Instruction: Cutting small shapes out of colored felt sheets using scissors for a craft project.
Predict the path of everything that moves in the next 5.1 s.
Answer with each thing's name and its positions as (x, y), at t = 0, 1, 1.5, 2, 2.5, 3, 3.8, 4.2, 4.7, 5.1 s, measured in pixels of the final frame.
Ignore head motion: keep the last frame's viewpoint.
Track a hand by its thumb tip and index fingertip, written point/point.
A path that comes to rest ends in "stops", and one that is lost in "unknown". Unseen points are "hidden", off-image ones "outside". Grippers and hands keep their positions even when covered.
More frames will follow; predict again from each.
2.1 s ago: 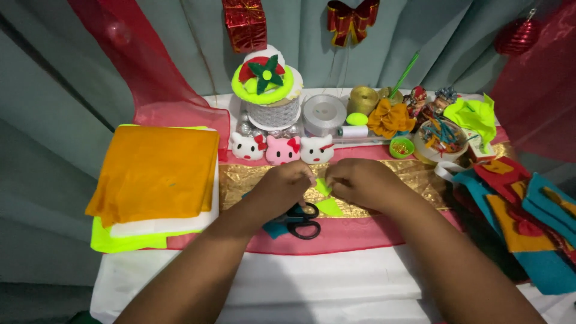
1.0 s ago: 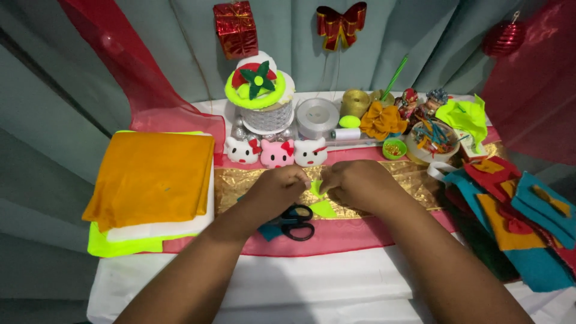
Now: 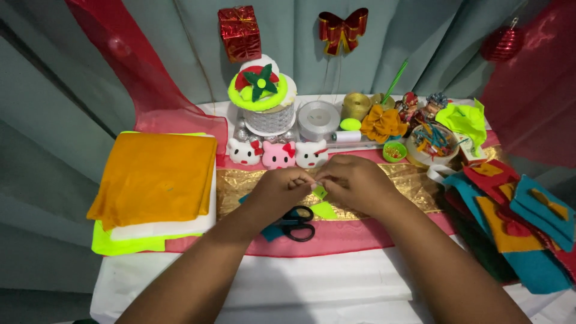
left hand: (309, 188)/(313, 186) (305, 183)/(308, 189) (306, 186)/(305, 191) (305, 187)/(303, 190) (308, 193)/(308, 189) (307, 192)/(308, 190) (309, 183)/(311, 184) (308, 175)/(314, 177) (307, 185)/(313, 183) (305, 187)/(310, 186)

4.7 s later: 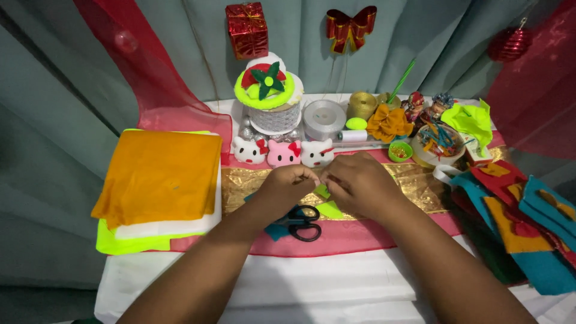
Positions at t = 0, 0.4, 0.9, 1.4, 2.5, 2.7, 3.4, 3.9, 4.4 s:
right hand: (325, 183)/(327, 179) (330, 178)/(330, 173) (335, 189)/(332, 181) (335, 190)/(332, 183) (335, 183)/(331, 173) (331, 177)/(326, 173) (328, 184)/(328, 178) (333, 188)/(324, 181) (338, 192)/(327, 181)

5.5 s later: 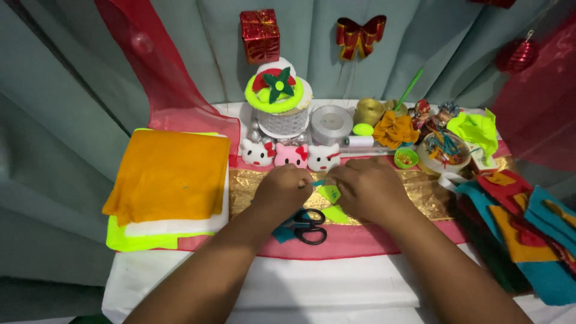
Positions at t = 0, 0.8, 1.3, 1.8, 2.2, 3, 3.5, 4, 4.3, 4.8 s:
black-handled scissors: (302, 226) (303, 236) (320, 209) (313, 214) (312, 204) (302, 241) stops
narrow teal felt strip: (318, 184) (298, 164) (300, 168) (315, 164) (312, 164) (274, 145) (219, 141) (254, 135) (335, 136) (313, 167)
left hand: (309, 185)/(309, 186) (297, 159)/(306, 149) (304, 164)/(307, 149) (304, 187)/(322, 178) (306, 182)/(319, 179) (270, 144)/(280, 123) (216, 133)/(220, 119) (250, 154)/(265, 142) (329, 148)/(343, 140) (313, 161)/(322, 152)
right hand: (337, 187)/(331, 177) (316, 247)/(303, 235) (320, 216)/(314, 201) (323, 226)/(303, 206) (320, 217)/(303, 191) (308, 253)/(292, 232) (311, 251)/(293, 243) (309, 254)/(291, 243) (304, 257)/(289, 240) (308, 251)/(288, 232)

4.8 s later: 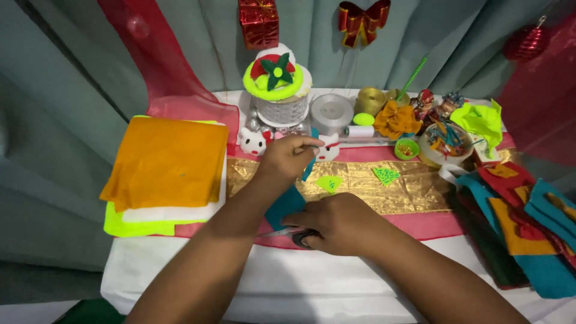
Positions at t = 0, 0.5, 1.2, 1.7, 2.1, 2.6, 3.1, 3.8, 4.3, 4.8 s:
black-handled scissors: (298, 234) (317, 219) (347, 195) (317, 180) (321, 177) (329, 171) (327, 171) (326, 175) (326, 172) (331, 168)
narrow teal felt strip: (311, 157) (309, 150) (304, 140) (305, 139) (304, 139) (304, 133) (303, 138) (308, 138) (305, 136) (294, 156)
left hand: (312, 150)/(321, 141) (307, 145)/(318, 136) (300, 138)/(311, 123) (302, 141)/(310, 131) (301, 139)/(308, 125) (302, 144)/(302, 118) (302, 136)/(309, 121) (304, 139)/(307, 117) (302, 137)/(304, 114) (302, 136)/(307, 119)
right hand: (305, 239)/(285, 220) (325, 236)/(306, 201) (349, 203)/(333, 180) (318, 197)/(315, 167) (319, 190)/(318, 156) (321, 180)/(325, 156) (328, 188)/(328, 158) (317, 183)/(321, 154) (326, 186)/(321, 153) (332, 182)/(332, 149)

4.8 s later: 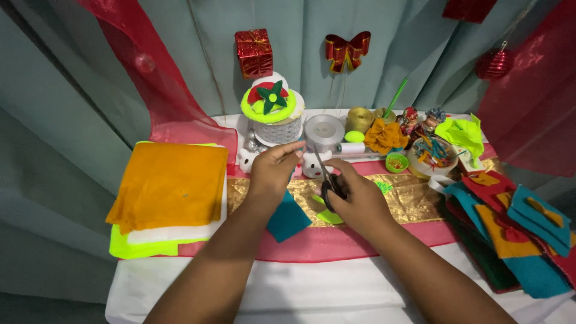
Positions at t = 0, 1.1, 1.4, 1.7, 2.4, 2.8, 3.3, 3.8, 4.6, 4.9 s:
black-handled scissors: (327, 183) (357, 163) (363, 163) (357, 169) (337, 175) (333, 181) (326, 189) stops
narrow teal felt strip: (292, 173) (329, 183) (334, 178) (330, 172) (304, 153) (299, 141) (294, 130) (298, 132) stops
left hand: (298, 154)/(302, 138) (317, 187)/(329, 159) (331, 197)/(340, 160) (346, 201)/(340, 153) (316, 172)/(324, 157) (301, 161)/(309, 148) (300, 159)/(300, 136) (305, 161)/(304, 136) stops
right hand: (328, 196)/(327, 165) (352, 171)/(368, 147) (356, 168)/(376, 147) (347, 174)/(367, 154) (328, 191)/(339, 159) (329, 194)/(329, 167) (329, 202)/(319, 179) (325, 201)/(320, 180) (320, 200)/(319, 180) (319, 200)/(319, 180)

